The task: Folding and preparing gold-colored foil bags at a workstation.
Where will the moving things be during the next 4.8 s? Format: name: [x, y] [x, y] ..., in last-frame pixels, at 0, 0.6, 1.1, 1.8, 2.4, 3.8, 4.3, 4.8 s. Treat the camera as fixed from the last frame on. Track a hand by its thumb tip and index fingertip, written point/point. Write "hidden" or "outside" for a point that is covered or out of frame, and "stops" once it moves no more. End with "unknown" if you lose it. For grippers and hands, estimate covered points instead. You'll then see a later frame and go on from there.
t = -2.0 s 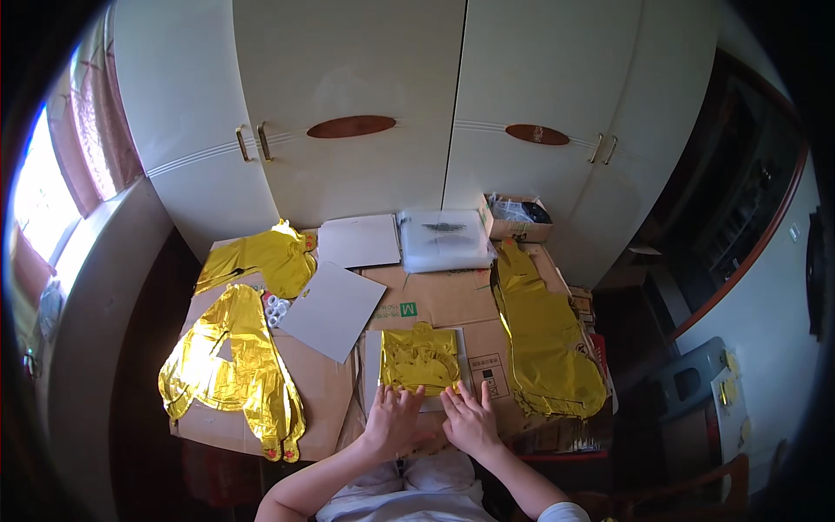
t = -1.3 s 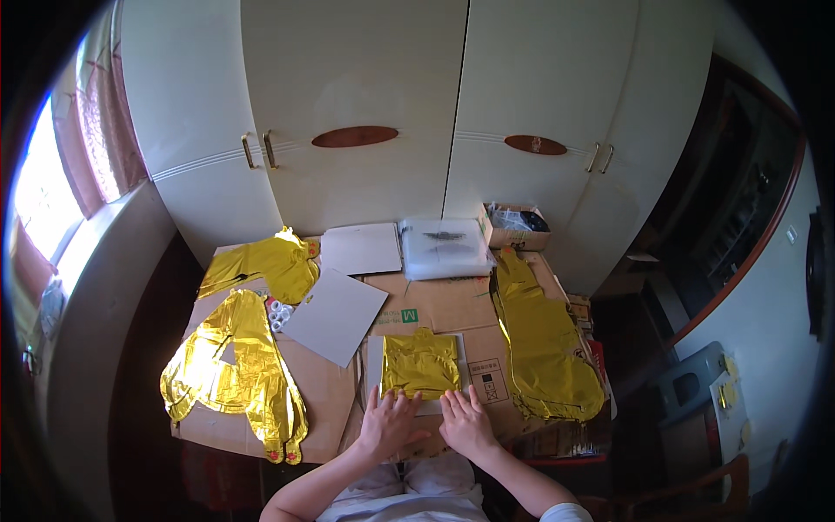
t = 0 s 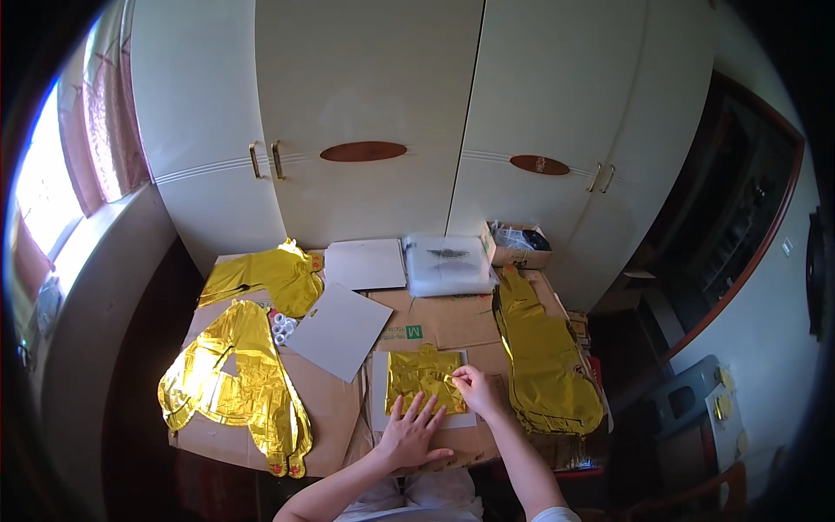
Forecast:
right hand: [453, 380]/[455, 375] [429, 364]/[430, 339] [430, 363]/[434, 355] [421, 387]/[425, 380] [429, 368]/[433, 367] [435, 374]/[437, 364] [420, 366]/[427, 366] [422, 365]/[426, 361]

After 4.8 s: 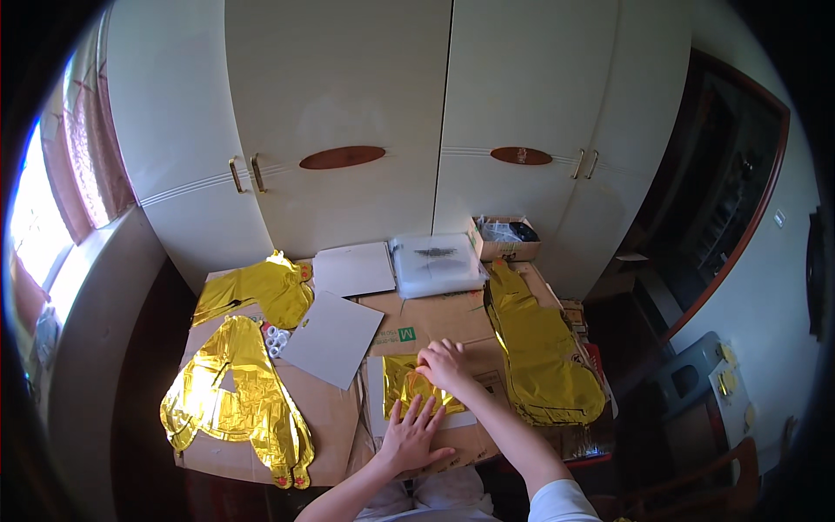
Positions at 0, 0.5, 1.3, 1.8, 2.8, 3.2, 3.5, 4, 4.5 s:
right hand: [419, 366]/[423, 361] [422, 386]/[409, 378] [454, 406]/[449, 395] [458, 413]/[455, 400] [462, 396]/[467, 394] [451, 396]/[463, 394] [454, 402]/[464, 402] [455, 409]/[466, 406] [452, 395]/[462, 393]

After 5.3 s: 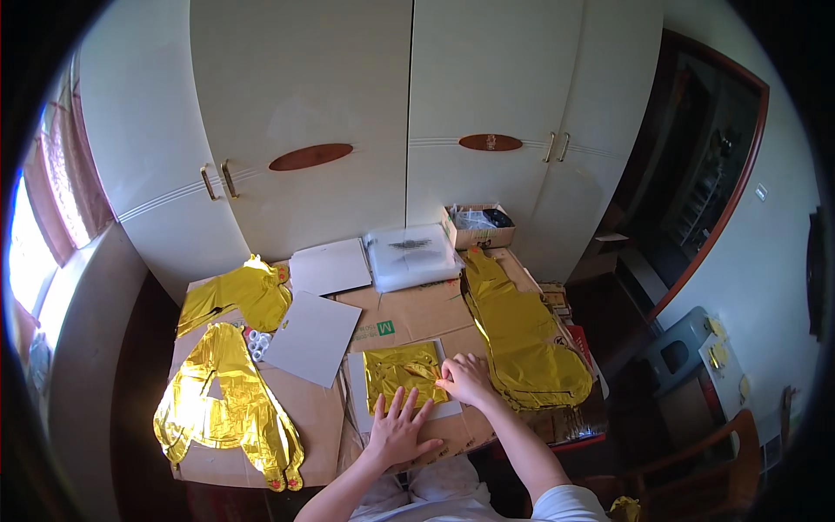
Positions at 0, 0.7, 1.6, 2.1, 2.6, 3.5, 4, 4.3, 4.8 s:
right hand: [437, 380]/[444, 377] [438, 394]/[441, 378] [431, 369]/[436, 370] [431, 370]/[437, 370] [440, 393]/[436, 382] [444, 402]/[434, 376] [440, 404]/[433, 379] [437, 402]/[428, 383] [430, 398]/[424, 394]

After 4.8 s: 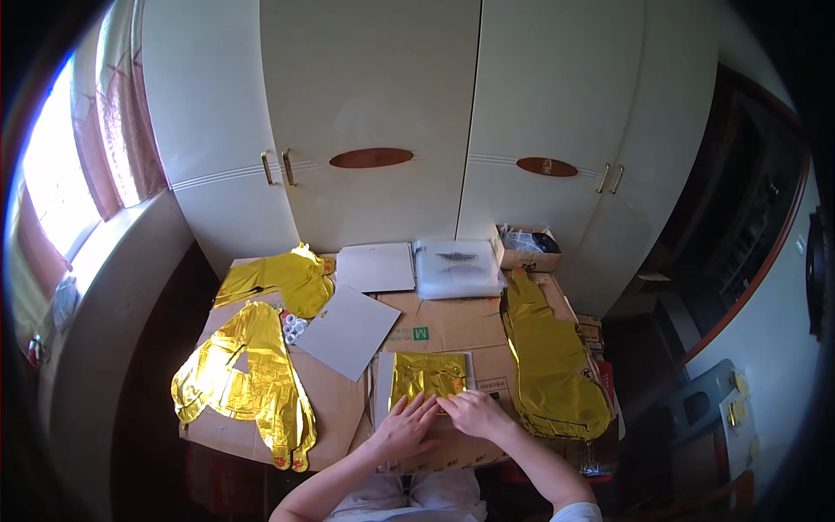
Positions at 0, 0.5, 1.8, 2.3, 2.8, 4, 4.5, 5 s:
left hand: [439, 440]/[437, 402] [395, 413]/[394, 411] [401, 413]/[397, 414] [402, 414]/[398, 414] [397, 415]/[405, 391] [401, 395]/[398, 391] [424, 419]/[412, 382] unknown
right hand: [451, 408]/[446, 403] [449, 411]/[449, 409] [446, 411]/[448, 413] [437, 409]/[442, 407] [443, 404]/[444, 407] [449, 368]/[455, 355] [446, 368]/[452, 356] [453, 373]/[458, 357]

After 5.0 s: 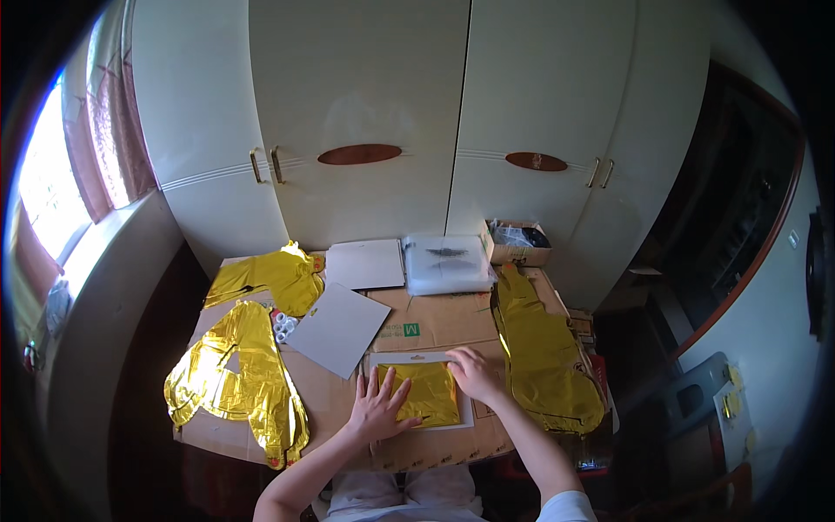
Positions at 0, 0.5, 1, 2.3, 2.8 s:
right hand: [444, 369]/[449, 353] [439, 406]/[446, 368] [417, 408]/[421, 370] [416, 409]/[413, 376] unknown

